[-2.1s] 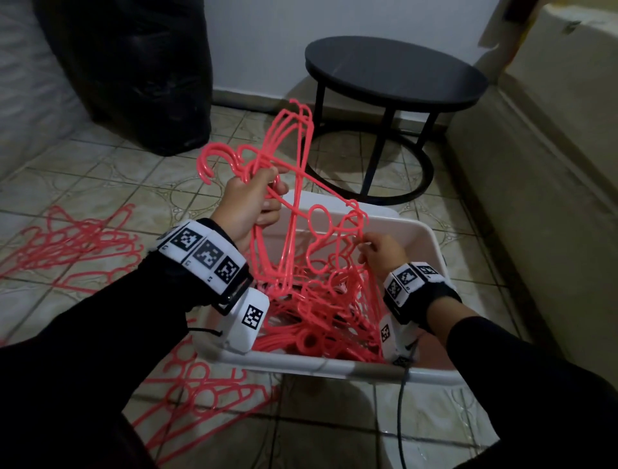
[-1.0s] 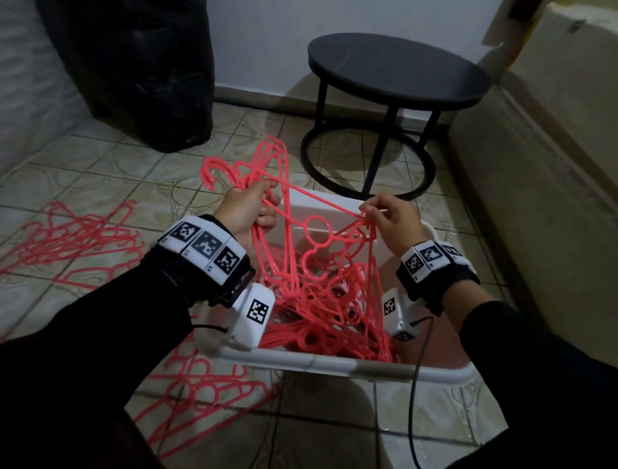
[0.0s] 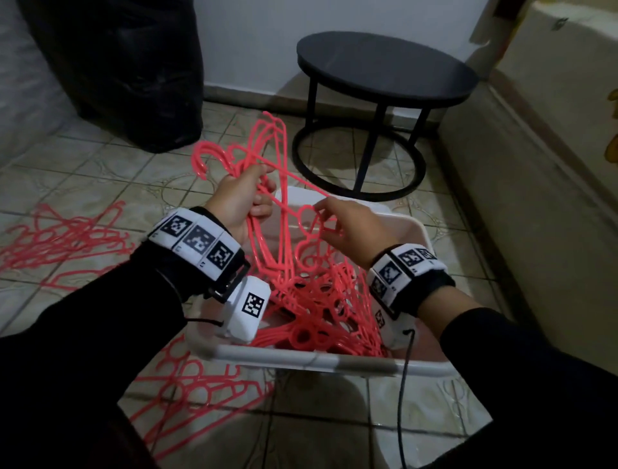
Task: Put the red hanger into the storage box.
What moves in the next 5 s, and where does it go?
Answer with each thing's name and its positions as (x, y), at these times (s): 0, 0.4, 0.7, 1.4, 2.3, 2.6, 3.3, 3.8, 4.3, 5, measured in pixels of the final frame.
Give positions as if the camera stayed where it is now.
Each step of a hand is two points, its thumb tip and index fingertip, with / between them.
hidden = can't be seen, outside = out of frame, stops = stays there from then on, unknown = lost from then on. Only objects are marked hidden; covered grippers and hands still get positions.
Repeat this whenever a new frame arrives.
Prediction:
bunch of red hangers: (266, 193) (260, 205) (283, 216) (269, 220) (265, 218) (271, 218) (296, 239) (293, 244) (281, 234) (279, 241)
red plastic hanger: (301, 198) (333, 181) (301, 221) hidden hidden hidden hidden hidden hidden hidden
red plastic hanger: hidden hidden hidden (323, 249) (322, 234) (323, 227) (323, 249) (324, 257) (319, 243) (326, 248)
left hand: (267, 168)/(268, 171) (287, 165)/(273, 185) (323, 197)/(312, 208) (287, 203)/(279, 207) (282, 207)/(278, 198) (289, 206)/(285, 203) (303, 229)/(305, 226) (306, 241)/(298, 246) (288, 220)/(289, 222) (292, 228)/(292, 233)
right hand: (321, 230)/(316, 207) (327, 213)/(334, 207) (288, 231)/(296, 237) (336, 287)/(336, 276) (349, 234)/(341, 236) (348, 208)/(344, 211) (334, 247)/(335, 250) (345, 227)/(338, 221) (331, 251)/(343, 252) (370, 322)/(361, 294)

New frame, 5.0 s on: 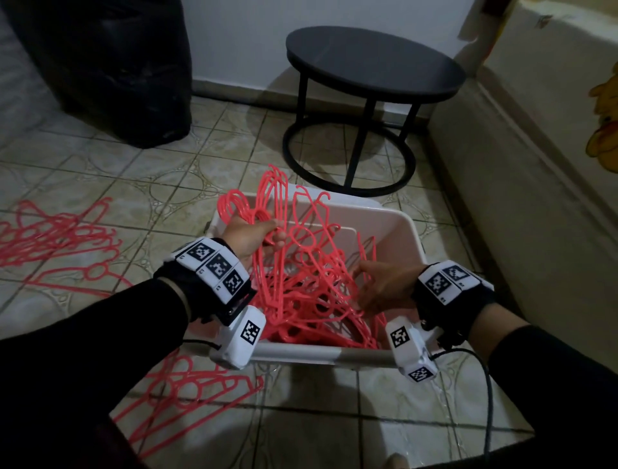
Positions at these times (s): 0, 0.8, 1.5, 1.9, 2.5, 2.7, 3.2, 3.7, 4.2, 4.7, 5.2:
bunch of red hangers: (267, 235) (271, 232) (272, 225) (264, 220) (275, 220) (272, 218) (272, 223) (278, 245) (238, 224) (224, 230) (217, 221)
red plastic hanger: (314, 242) (320, 242) (324, 236) (324, 239) (302, 265) (300, 267) (313, 242) (304, 239) hidden hidden hidden
red plastic hanger: hidden hidden hidden hidden hidden hidden hidden hidden (297, 253) (299, 249) (292, 216)
left hand: (280, 222)/(280, 227) (283, 221)/(282, 222) (285, 218)/(282, 221) (278, 211)/(277, 218) (295, 202)/(290, 200) (290, 191)/(289, 201) (277, 173)/(280, 201) (300, 196)/(315, 218) (248, 205)/(252, 212) (238, 198)/(239, 212) (233, 190)/(230, 211)
right hand: (358, 314)/(349, 287) (358, 299)/(359, 282) (365, 271)/(361, 269) (360, 252)/(364, 251) (287, 260)/(299, 236) (288, 260)/(298, 237) (306, 234)/(315, 225) (296, 218)/(291, 209) (282, 294)/(290, 281) (290, 272)/(300, 269) (345, 202)/(358, 220)

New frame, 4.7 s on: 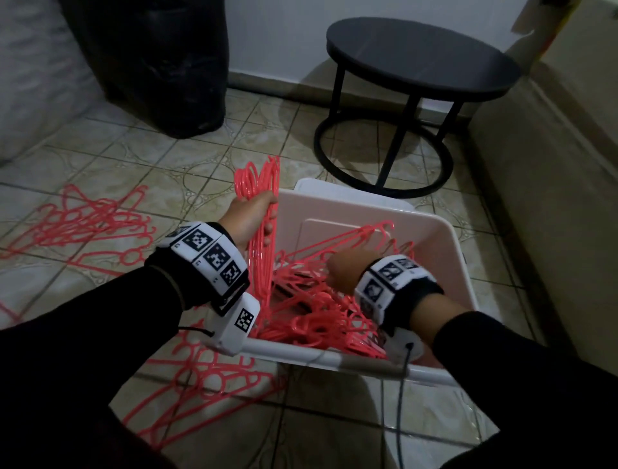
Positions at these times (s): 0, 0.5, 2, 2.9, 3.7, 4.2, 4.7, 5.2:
bunch of red hangers: (261, 227) (254, 218) (275, 237) (282, 238) (283, 243) (301, 248) (310, 253) (320, 255)
red plastic hanger: (333, 251) (331, 217) (338, 241) (336, 250) (358, 237) (323, 257) (331, 260) (339, 239)
left hand: (276, 196)/(277, 210) (272, 187)/(268, 209) (301, 199)/(297, 218) (303, 223)/(305, 228) (308, 227)/(309, 230) (328, 238)/(325, 229) (337, 251)/(329, 233) (351, 259)/(344, 244)
right hand: (324, 274)/(332, 272) (389, 206)/(403, 226) (388, 214)/(392, 233) (382, 225)/(411, 244) (401, 219)/(410, 238) (327, 269)/(327, 275) (335, 281)/(328, 268) (339, 233)/(343, 248)

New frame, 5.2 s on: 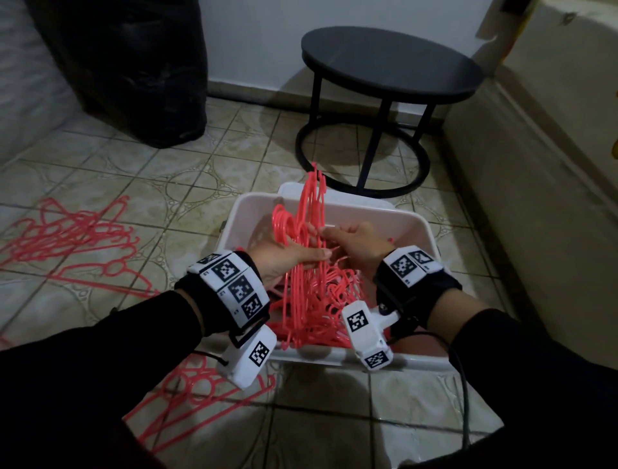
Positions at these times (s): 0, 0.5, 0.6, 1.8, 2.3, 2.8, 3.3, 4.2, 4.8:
bunch of red hangers: (299, 253) (276, 246) (279, 247) (261, 233) (255, 230) (251, 237) (286, 252) (289, 257) (290, 256)
red plastic hanger: (317, 237) (333, 217) (316, 227) hidden hidden hidden hidden hidden hidden
red plastic hanger: hidden hidden hidden (316, 326) (335, 293) (380, 235) (299, 238) (307, 243) (303, 256)
left hand: (328, 255)/(322, 242) (313, 211)/(308, 211) (318, 205)/(306, 211) (284, 212)/(277, 209) (280, 198)/(273, 205) (268, 198)/(265, 208) (299, 202)/(301, 218) (317, 220)/(309, 220) (316, 242)/(313, 230)
right hand: (316, 231)/(321, 245) (318, 230)/(324, 239) (309, 245)/(316, 253) (341, 343)/(319, 325) (341, 299)/(344, 293) (389, 220)/(393, 223) (292, 238)/(303, 232) (302, 245)/(306, 234) (297, 258)/(300, 253)

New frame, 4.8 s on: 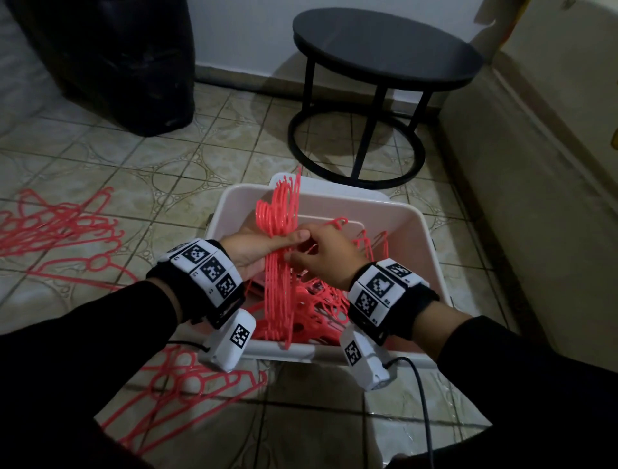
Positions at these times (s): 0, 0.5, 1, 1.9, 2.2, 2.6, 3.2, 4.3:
bunch of red hangers: (279, 251) (278, 247) (249, 241) (281, 246) (281, 247) (279, 252) (291, 258) (304, 250)
red plastic hanger: (293, 251) (299, 247) (343, 204) (305, 232) hidden hidden hidden hidden
left hand: (306, 237)/(304, 223) (301, 223)/(307, 226) (269, 212)/(266, 211) (311, 247)/(317, 237) (303, 257)/(305, 241) (296, 259)/(302, 242) (322, 266)/(329, 253) (325, 225)/(321, 233)
right hand: (286, 254)/(289, 248) (296, 238)/(300, 241) (371, 191)/(356, 194) (317, 225)/(311, 223) (306, 229)/(302, 208) (293, 219)/(282, 191) (307, 229)/(292, 220) (312, 225)/(299, 195)

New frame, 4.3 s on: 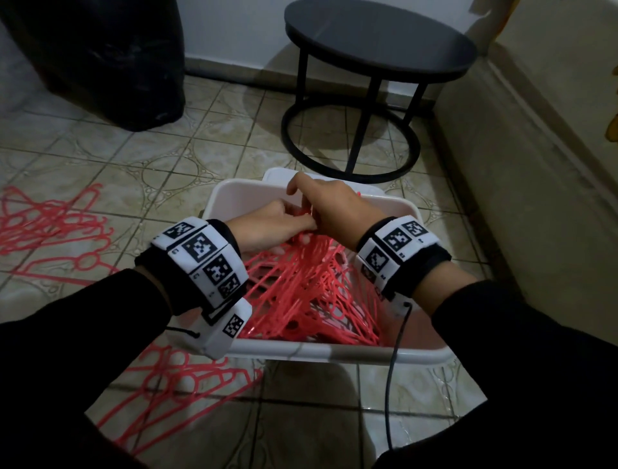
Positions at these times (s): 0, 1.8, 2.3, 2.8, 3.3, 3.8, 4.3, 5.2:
bunch of red hangers: (297, 247) (306, 222) (277, 199) (274, 189) (278, 189) (253, 163) (257, 166) (279, 166)
red plastic hanger: hidden (370, 277) (370, 277) (377, 269) (387, 267) (387, 233) (379, 238) (327, 243)
left hand: (318, 220)/(314, 229) (308, 235)/(300, 228) (282, 212)/(279, 197) (281, 198)/(271, 196) (283, 201)/(269, 193) (255, 149)/(246, 177) (253, 145)/(245, 177) (276, 155)/(261, 174)
right hand: (305, 220)/(291, 190) (331, 222)/(326, 194) unknown

